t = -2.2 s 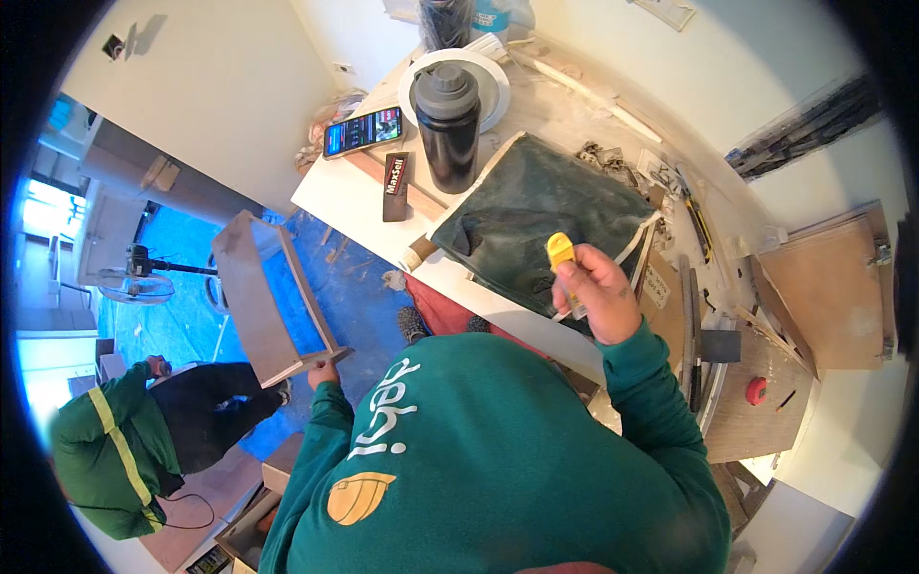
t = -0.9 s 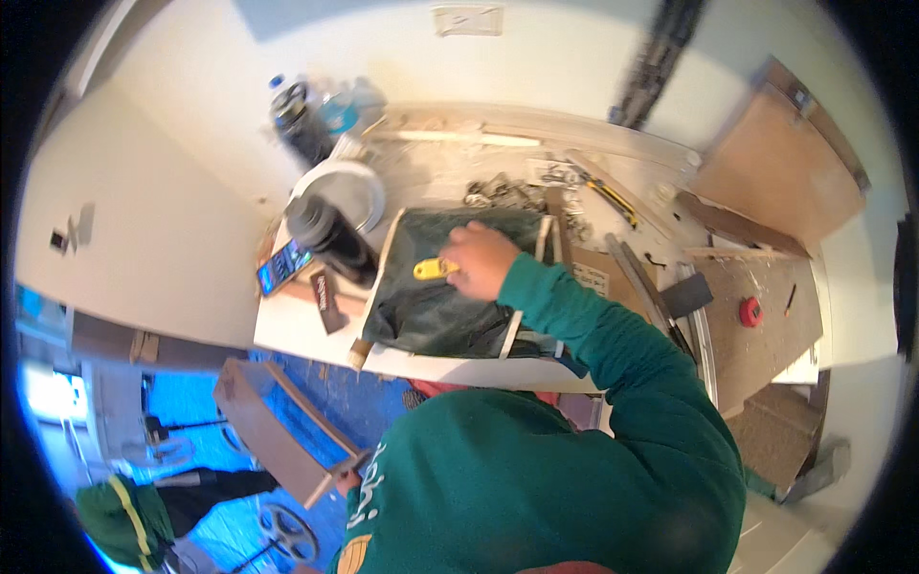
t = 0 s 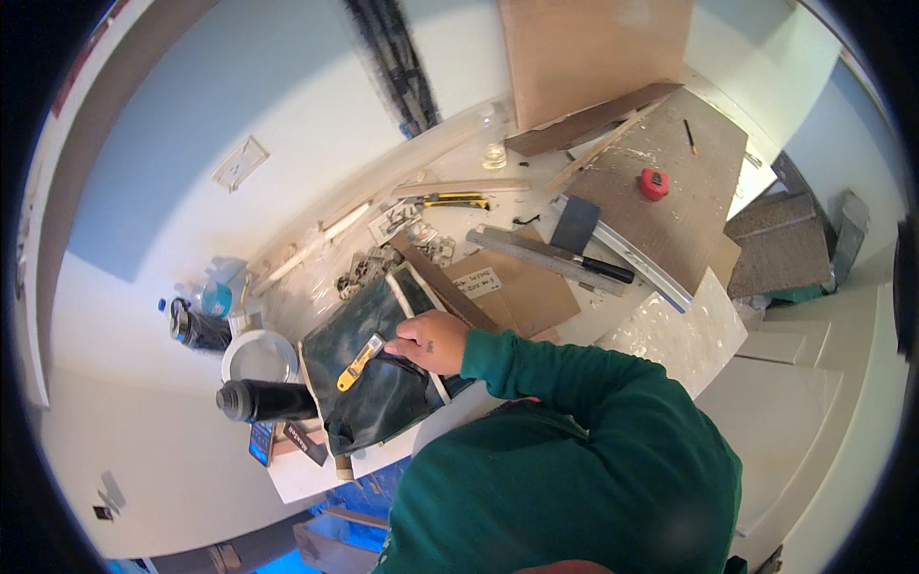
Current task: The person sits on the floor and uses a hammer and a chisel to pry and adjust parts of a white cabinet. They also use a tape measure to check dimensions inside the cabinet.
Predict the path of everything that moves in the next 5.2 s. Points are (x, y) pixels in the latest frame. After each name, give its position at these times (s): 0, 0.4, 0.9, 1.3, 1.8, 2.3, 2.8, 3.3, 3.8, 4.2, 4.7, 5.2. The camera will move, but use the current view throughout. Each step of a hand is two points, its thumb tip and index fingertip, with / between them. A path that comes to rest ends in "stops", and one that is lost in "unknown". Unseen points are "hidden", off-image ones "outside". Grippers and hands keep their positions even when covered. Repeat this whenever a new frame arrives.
wood-grain panel with metal edge: (668, 187) (668, 187) (668, 187) (668, 187) (678, 187) (692, 182) (688, 182) (685, 179) (690, 182) (686, 181) (676, 180) (676, 180)
right hand: (392, 352)/(406, 345) (413, 439)/(411, 435) (447, 494)/(458, 483) (674, 304)/(653, 308) (676, 267)/(662, 278) (679, 243)/(667, 259) (672, 256)/(659, 264) (674, 262)/(659, 273) (679, 258)/(661, 269) (687, 265)/(657, 277) (627, 367)/(626, 374) (586, 373)/(590, 371)

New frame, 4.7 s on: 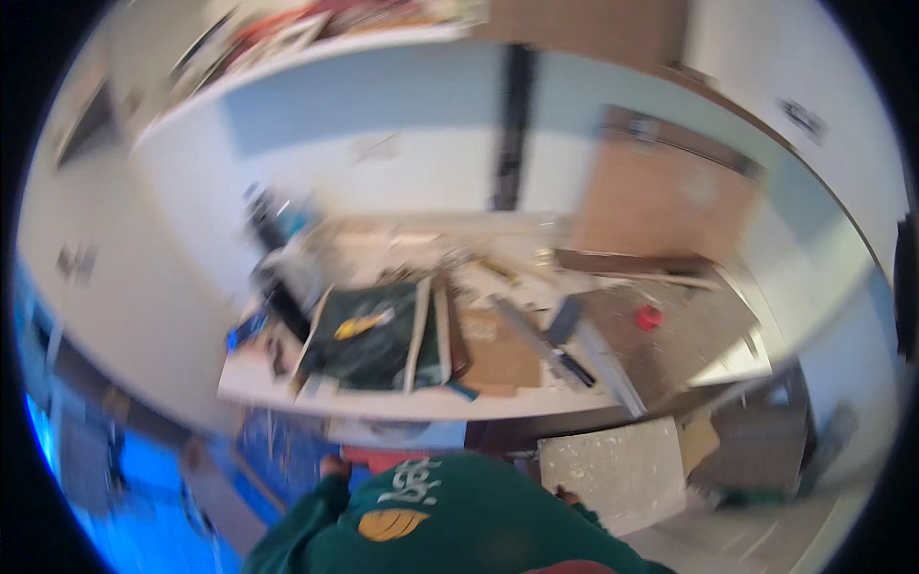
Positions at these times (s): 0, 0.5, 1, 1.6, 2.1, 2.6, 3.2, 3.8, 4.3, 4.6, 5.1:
flat metal chisel blade: hidden (296, 468) (273, 482) (254, 490) (262, 460) (278, 440) (291, 453) (272, 462) (277, 528) (286, 543) (282, 536)
claw hammer with teal grip: (461, 389) (461, 389) (461, 389) (461, 389) (461, 389) (461, 389) (461, 389) (464, 386) (452, 354) (438, 328) (440, 308)
right hand: (560, 481)/(557, 489) (521, 465)/(526, 467) (467, 471)/(472, 470) (304, 488)/(309, 491) (262, 462)/(270, 472) (276, 451)/(277, 455) (286, 466)/(289, 471) (463, 394)/(473, 383) (457, 361)/(463, 349) (453, 332)/(462, 316) (472, 297)/(482, 281)

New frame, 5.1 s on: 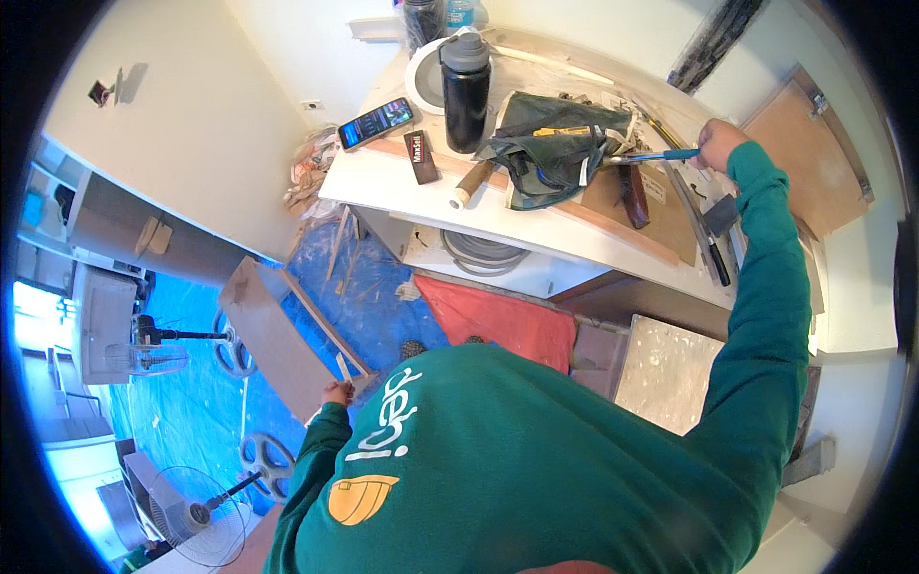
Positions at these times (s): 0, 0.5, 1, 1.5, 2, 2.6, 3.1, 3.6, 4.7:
flat metal chisel blade: (345, 370) (346, 380) (346, 349) (310, 302) (294, 303) (309, 307) (318, 283) hidden (282, 274)
claw hammer with teal grip: (658, 156) (715, 155) (534, 239) (467, 264) (438, 268) (437, 335) (451, 365) (396, 364) (389, 351)
left hand: (347, 381)/(348, 383) (351, 391)/(354, 394) (353, 359)/(355, 364) (328, 311)/(332, 313) (315, 306)/(317, 314) (312, 317)/(311, 321) (314, 293)/(310, 296) (293, 289)/(292, 293) (286, 283)/(284, 287)
right hand: (697, 163)/(708, 153) (760, 188)/(765, 191) (541, 284)/(551, 282) (474, 300)/(490, 302) (444, 298)/(461, 292) (429, 356)/(444, 367) (437, 404)/(444, 407) (377, 376)/(387, 382) (373, 358)/(376, 369)

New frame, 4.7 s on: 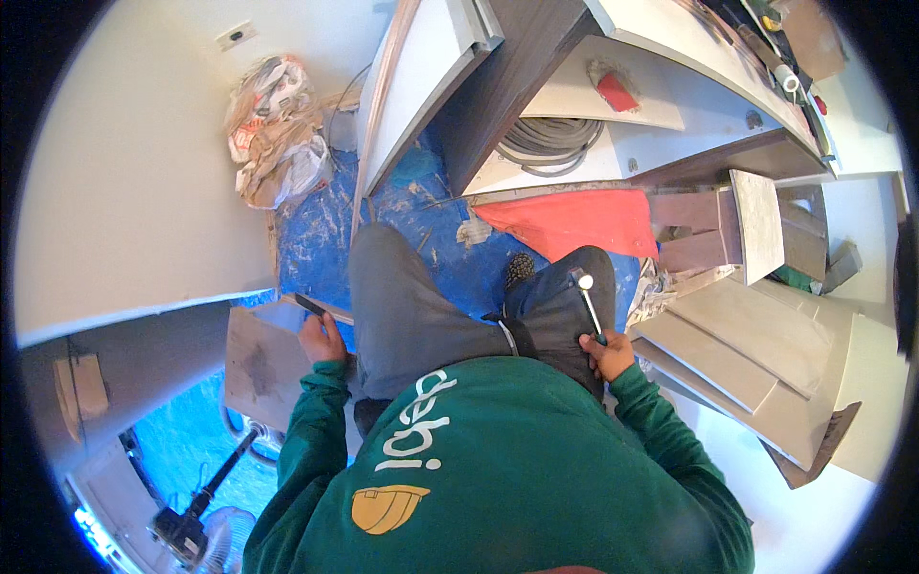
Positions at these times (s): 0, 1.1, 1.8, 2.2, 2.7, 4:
flat metal chisel blade: (310, 306) hidden hidden (596, 50) (599, 32) (604, 29)
claw hammer with teal grip: (592, 314) (617, 299) stops
left hand: (326, 315)/(325, 323) (585, 104)/(564, 116) (594, 88)/(578, 97) (611, 81)/(595, 91) (615, 69)/(599, 76) (619, 66)/(600, 76)
right hand: (581, 338)/(587, 349) (602, 319)/(597, 332) stops

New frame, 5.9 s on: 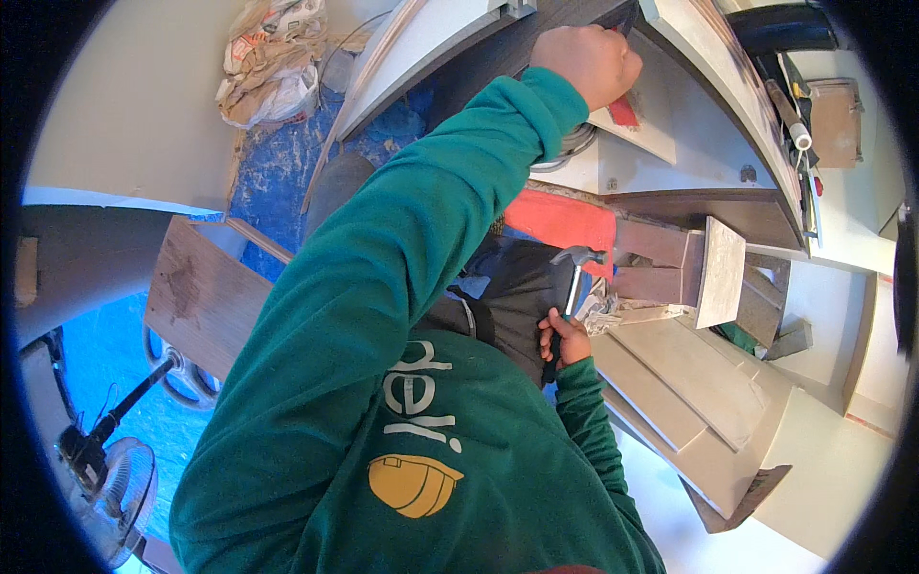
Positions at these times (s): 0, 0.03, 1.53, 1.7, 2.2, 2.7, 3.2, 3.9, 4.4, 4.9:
claw hammer with teal grip: (570, 294) (569, 296) hidden (572, 289) (572, 292) (572, 289) (569, 292) (564, 291) (577, 291) (673, 213)
left hand: (632, 59)/(608, 62) (632, 58)/(608, 62) (626, 49)/(606, 54) (629, 51)/(608, 55) (634, 52)/(613, 57) (635, 52)/(611, 54) (623, 37)/(593, 40) (615, 33)/(583, 41) (614, 33)/(582, 40) (627, 48)/(602, 52)

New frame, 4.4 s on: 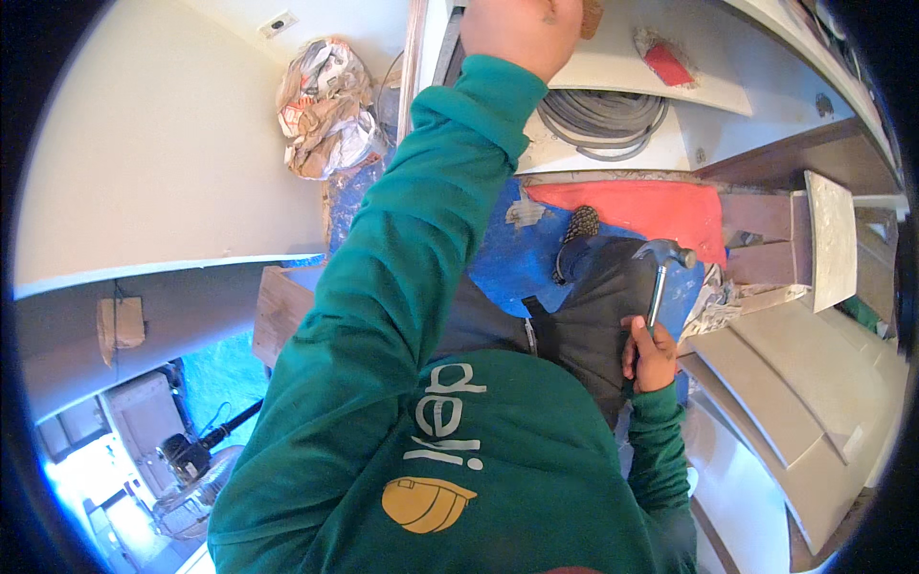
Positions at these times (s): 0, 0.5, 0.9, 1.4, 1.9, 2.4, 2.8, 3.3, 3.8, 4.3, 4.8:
claw hammer with teal grip: (655, 297) (717, 184) (687, 91) (683, 123) (722, 110) (680, 64) (689, 65) (680, 74) (684, 55) (685, 45) (690, 65)
left hand: outside/(540, 12) outside/(571, 14) (599, 4)/(588, 26) (602, 2)/(589, 23) outside/(581, 15) (590, 4)/(581, 9) (594, 3)/(582, 14) (598, 13)/(587, 15) (595, 1)/(587, 12) (597, 0)/(584, 10) (597, 8)/(581, 16)
right hand: (641, 317)/(627, 329) (684, 221)/(684, 210) (658, 129)/(659, 135) (657, 172)/(668, 193) (703, 143)/(695, 134) (669, 95)/(669, 92) (680, 99)/(679, 100) (675, 108)/(676, 107) (679, 94)/(675, 88) (679, 79)/(675, 79) (683, 103)/(681, 100)

